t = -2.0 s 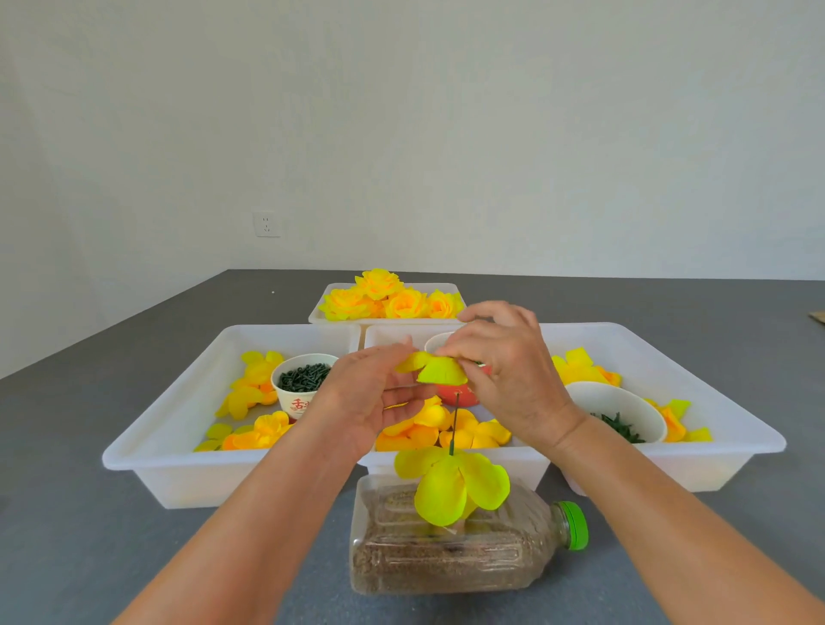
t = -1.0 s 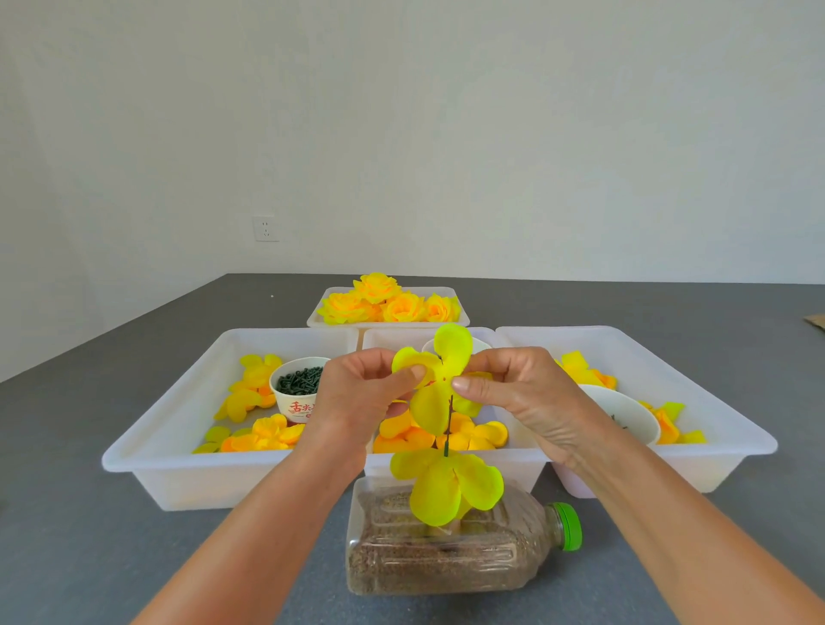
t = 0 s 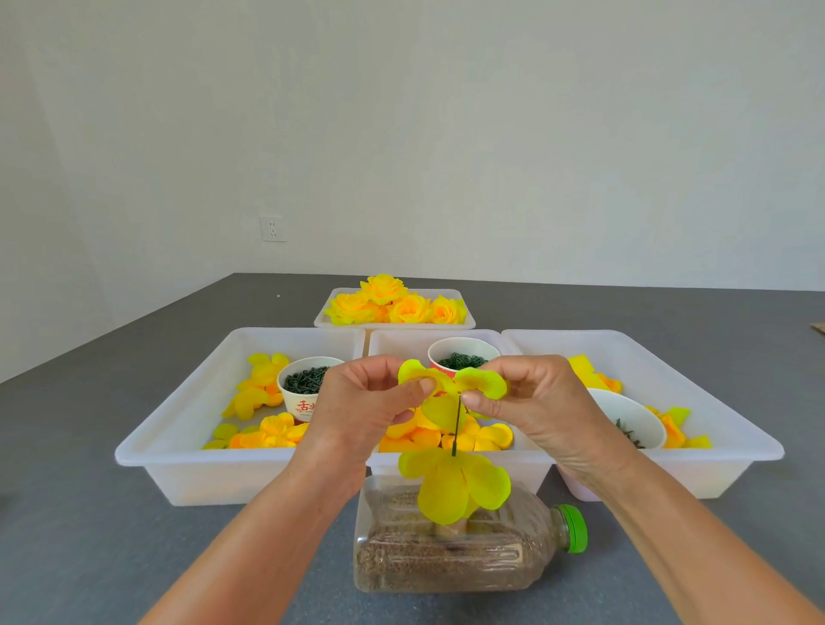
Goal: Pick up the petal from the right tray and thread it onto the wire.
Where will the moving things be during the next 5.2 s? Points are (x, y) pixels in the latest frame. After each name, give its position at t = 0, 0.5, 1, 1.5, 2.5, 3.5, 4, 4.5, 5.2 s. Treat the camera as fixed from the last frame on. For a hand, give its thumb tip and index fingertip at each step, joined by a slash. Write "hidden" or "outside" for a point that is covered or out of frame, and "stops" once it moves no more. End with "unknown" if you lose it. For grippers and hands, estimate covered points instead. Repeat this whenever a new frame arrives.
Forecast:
yellow fabric petal layer: (452, 387) (451, 394) (455, 415) (459, 436) (462, 465) (461, 478) (459, 485) stops
left hand: (433, 380)/(431, 379) (433, 388)/(433, 387) (435, 410)/(453, 389) (434, 427)/(446, 418) (417, 466)/(445, 456) (453, 486)/(449, 463) (464, 503)/(452, 472) (459, 459)/(455, 455) (464, 454)/(457, 446)
right hand: (464, 403)/(461, 395) (461, 404)/(457, 387) (463, 401)/(464, 403) (466, 421)/(460, 413) (467, 441)/(461, 447) (470, 452)/(459, 456) (453, 452)/(450, 456) (447, 462)/(452, 462) (452, 457)/(451, 459)

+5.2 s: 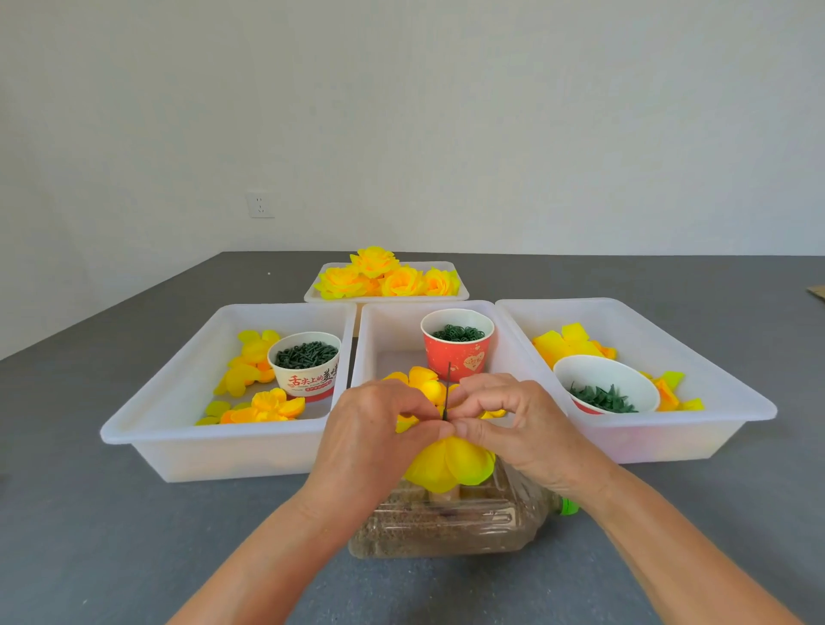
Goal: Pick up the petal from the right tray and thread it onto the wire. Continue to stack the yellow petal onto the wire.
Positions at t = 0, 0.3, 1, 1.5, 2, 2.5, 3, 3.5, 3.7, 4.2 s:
yellow fabric petal layer: (566, 341) (566, 341) (565, 340) (565, 340) (553, 341) (560, 291) (480, 351) (451, 355) (449, 361) (440, 361)
left hand: (455, 422)/(448, 414) (453, 420)/(452, 418) (455, 425)/(442, 429) (455, 424)/(449, 425) stops
right hand: (443, 426)/(442, 427) (444, 429)/(450, 425) (532, 337)/(528, 339) (580, 353)/(596, 348) (582, 351)/(583, 349) (567, 291)/(580, 268) (489, 349)/(489, 336) (465, 358)/(469, 344) (460, 366)/(463, 349) (450, 369)/(454, 349)

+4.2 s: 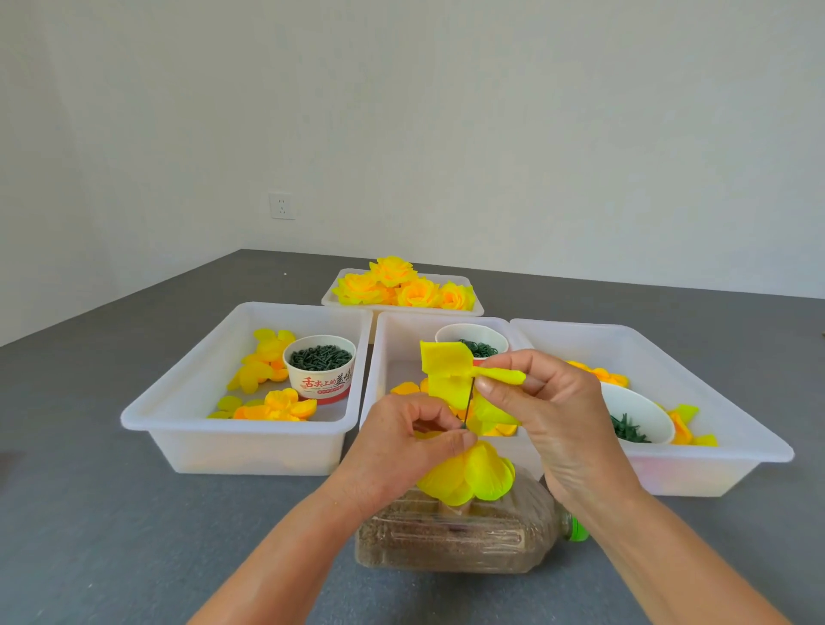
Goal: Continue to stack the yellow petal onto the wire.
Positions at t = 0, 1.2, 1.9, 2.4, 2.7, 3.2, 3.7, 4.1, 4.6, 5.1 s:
yellow fabric petal layer: (472, 375) (469, 385) (466, 417) (460, 438) (459, 446) (459, 446) (459, 445) (459, 453) (461, 455) (460, 461)
left hand: (476, 436)/(470, 442) (477, 433)/(470, 439) (464, 457)/(464, 414) (451, 470)/(447, 390) (447, 474)/(449, 390) (453, 478)/(455, 390) (441, 429)/(461, 410) (442, 420)/(456, 423) (453, 416)/(454, 427) (448, 416)/(450, 434)
right hand: (472, 384)/(478, 364) (480, 388)/(467, 374) (487, 412)/(469, 398) (485, 431)/(464, 417) (478, 426)/(456, 422) (480, 421)/(458, 422) (473, 429)/(461, 423) (475, 431)/(464, 426) (474, 426)/(471, 429) (478, 423)/(471, 436)

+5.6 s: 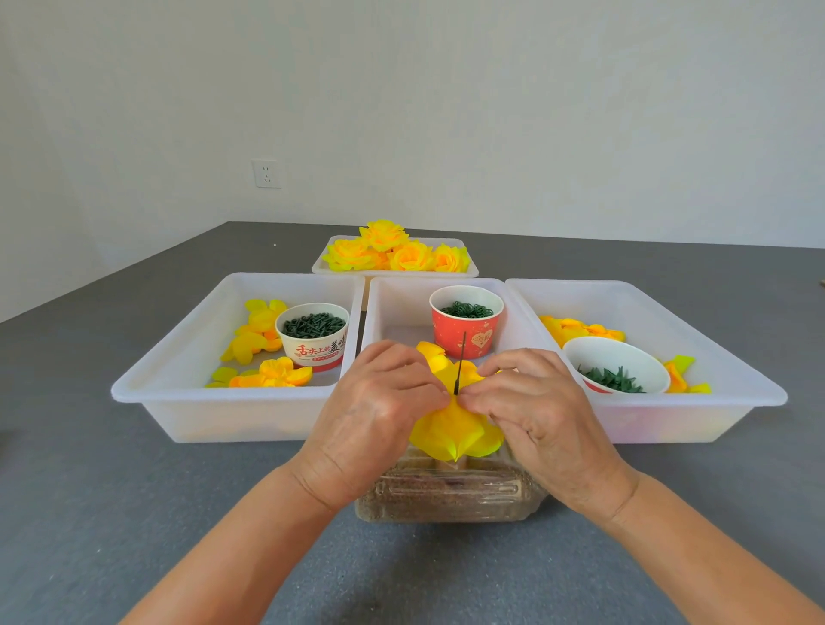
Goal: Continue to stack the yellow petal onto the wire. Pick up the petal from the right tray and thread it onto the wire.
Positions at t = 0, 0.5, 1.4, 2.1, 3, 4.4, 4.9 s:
yellow fabric petal layer: (455, 420) (457, 421) (471, 420) (469, 409) (467, 413) (457, 407) (457, 407)
yellow fabric petal layer: hidden hidden hidden hidden (492, 309) (445, 296) (457, 309)
left hand: (435, 384)/(444, 397) (473, 385)/(474, 378) (470, 396)/(463, 404) (476, 389)/(462, 400) (471, 386)/(472, 383) (431, 292)/(440, 288) (443, 313)/(451, 304)
right hand: (476, 395)/(461, 400) (482, 411)/(459, 404) (579, 325)/(591, 331) (577, 310)/(573, 314) (505, 319)/(503, 297) (446, 304)/(446, 290) (462, 312)/(449, 294)

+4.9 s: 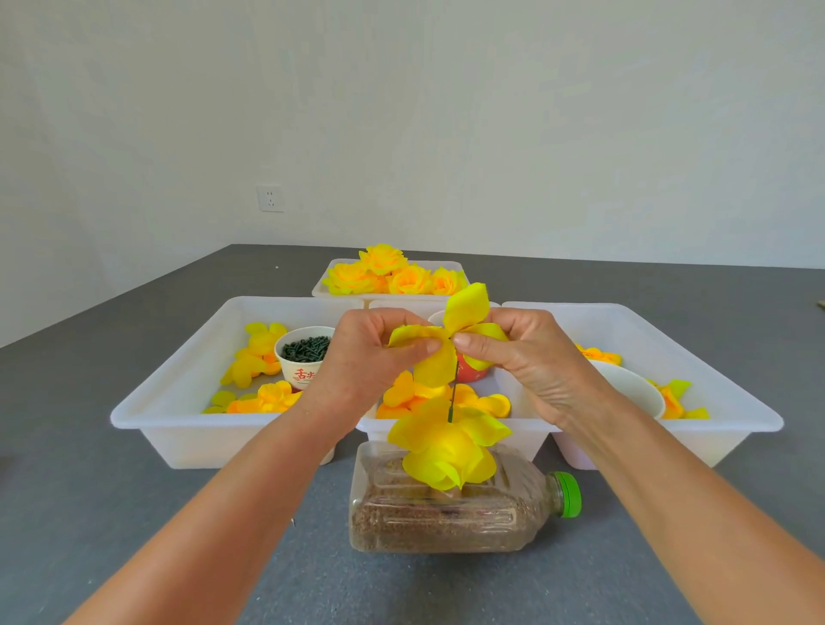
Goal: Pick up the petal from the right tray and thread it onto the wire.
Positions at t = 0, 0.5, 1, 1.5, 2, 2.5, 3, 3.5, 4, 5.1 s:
yellow fabric petal layer: (450, 336) (451, 342) (454, 347) (456, 355) (450, 376) (455, 380) (454, 393) (457, 399) (454, 422) (452, 437)
left hand: (436, 340)/(443, 332) (440, 345)/(448, 341) (441, 344)/(438, 334) (437, 356)/(436, 340) (431, 365)/(437, 352) (424, 360)/(428, 364) (429, 393)/(446, 351) (410, 379)/(433, 380) (409, 404)/(430, 407) (422, 419)/(431, 425)
right hand: (454, 339)/(442, 321) (458, 346)/(441, 326) (460, 357)/(451, 342) (455, 366)/(456, 360) (465, 355)/(464, 360) (466, 368)/(465, 363) (473, 381)/(469, 380) (465, 385)/(459, 386) (473, 414)/(456, 404) (484, 410)/(462, 424)

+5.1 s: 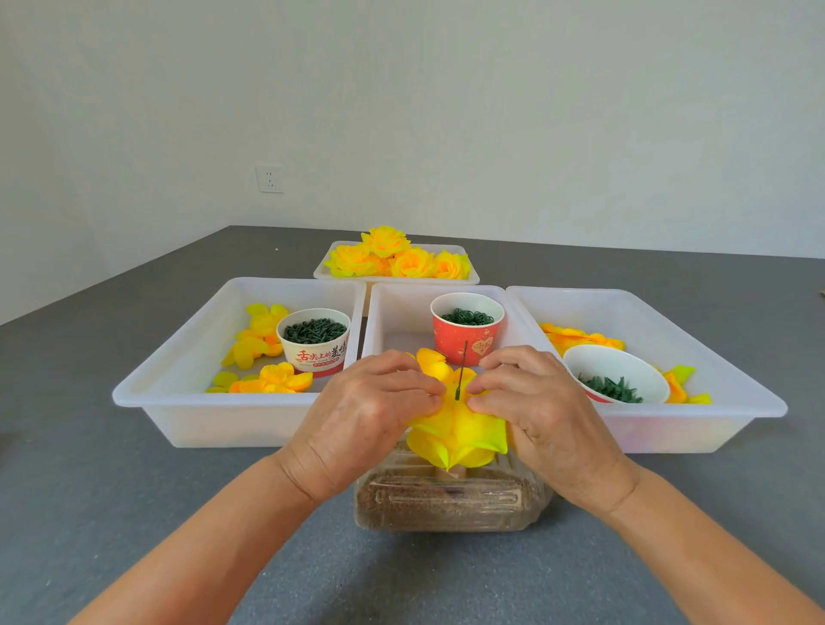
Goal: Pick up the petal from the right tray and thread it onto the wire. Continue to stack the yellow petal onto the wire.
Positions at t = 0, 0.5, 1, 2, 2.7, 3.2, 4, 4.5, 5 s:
left hand: (429, 400)/(438, 406) (420, 403)/(437, 395) (421, 413)/(435, 415) (472, 397)/(472, 386) (468, 400)/(463, 405) stops
right hand: (492, 392)/(469, 406) (492, 400)/(468, 393) (509, 390)/(467, 389) (438, 409)/(446, 405) (453, 417)/(459, 416) (529, 349)/(531, 357) (592, 340)/(596, 344) (592, 338)/(591, 336) (567, 293)/(574, 283)

